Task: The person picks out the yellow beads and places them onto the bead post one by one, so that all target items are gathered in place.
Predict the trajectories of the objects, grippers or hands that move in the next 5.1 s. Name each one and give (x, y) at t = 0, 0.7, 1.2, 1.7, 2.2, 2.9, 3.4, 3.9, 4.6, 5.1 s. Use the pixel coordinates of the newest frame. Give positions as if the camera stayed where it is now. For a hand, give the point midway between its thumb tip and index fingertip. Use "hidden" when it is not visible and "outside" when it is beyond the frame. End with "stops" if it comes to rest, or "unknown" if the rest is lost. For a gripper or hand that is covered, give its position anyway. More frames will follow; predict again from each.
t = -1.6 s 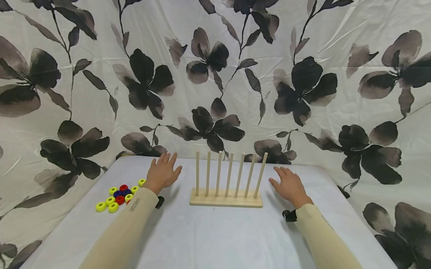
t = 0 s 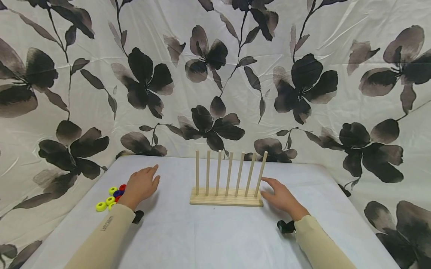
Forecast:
yellow bead: hidden hidden hidden (140, 193) (140, 193) (142, 194) (151, 187) (154, 183) (155, 181) (164, 172)
left hand: (153, 171) (143, 175) (139, 182) (136, 190) (134, 194) (137, 192) (147, 187) (150, 184) (152, 182) (161, 172)
right hand: (255, 183) (251, 192) (248, 195) (248, 196) stops

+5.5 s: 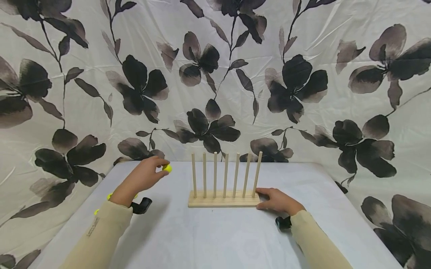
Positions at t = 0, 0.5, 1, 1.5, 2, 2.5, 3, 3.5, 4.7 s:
yellow bead: (167, 168) (181, 158) (187, 153) (193, 150) (203, 147) (213, 146) (222, 147) (231, 145) (255, 148)
left hand: (164, 168) (177, 158) (183, 152) (189, 149) (199, 147) (209, 146) (218, 146) (227, 146) (249, 148)

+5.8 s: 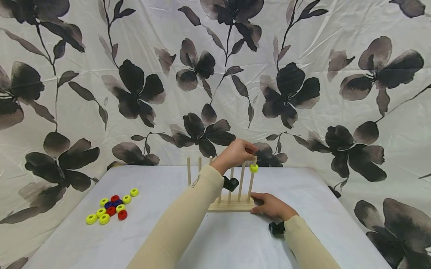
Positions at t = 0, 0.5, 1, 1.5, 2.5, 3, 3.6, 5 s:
yellow bead: (254, 168) (248, 200) stops
left hand: (250, 154) (245, 151) (229, 146) (206, 144) (165, 147) (153, 152) (144, 162) (129, 188)

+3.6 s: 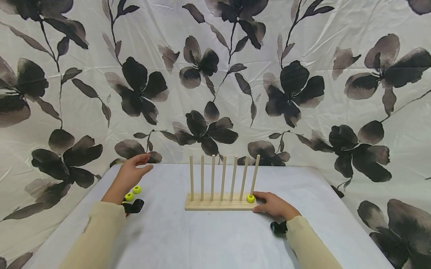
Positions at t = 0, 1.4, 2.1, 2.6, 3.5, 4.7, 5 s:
yellow bead: (129, 197) (129, 197) (129, 197) (132, 193) (143, 183) (164, 169) (166, 168)
left hand: (146, 159) (131, 185) (127, 194) (128, 194) (140, 183) (161, 169) (163, 166)

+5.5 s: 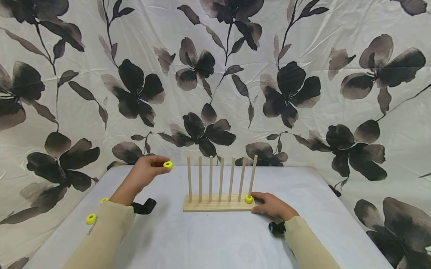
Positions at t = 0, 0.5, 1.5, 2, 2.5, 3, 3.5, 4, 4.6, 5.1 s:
yellow bead: (168, 164) (174, 156) (197, 146) (209, 145) (219, 144) (229, 145) (238, 148) (245, 150) (253, 153) (256, 153)
left hand: (165, 165) (171, 156) (193, 146) (204, 144) (214, 145) (224, 146) (233, 147) (240, 150) (247, 152) (250, 153)

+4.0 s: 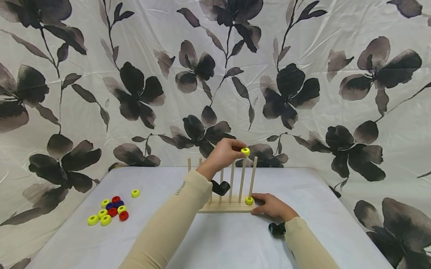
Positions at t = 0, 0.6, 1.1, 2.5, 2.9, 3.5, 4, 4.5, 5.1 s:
yellow bead: (245, 151) (253, 154) (255, 154) (250, 196) stops
left hand: (240, 151) (247, 153) (250, 154) (229, 145) (215, 141) (195, 143) (180, 147) (167, 153) (155, 163)

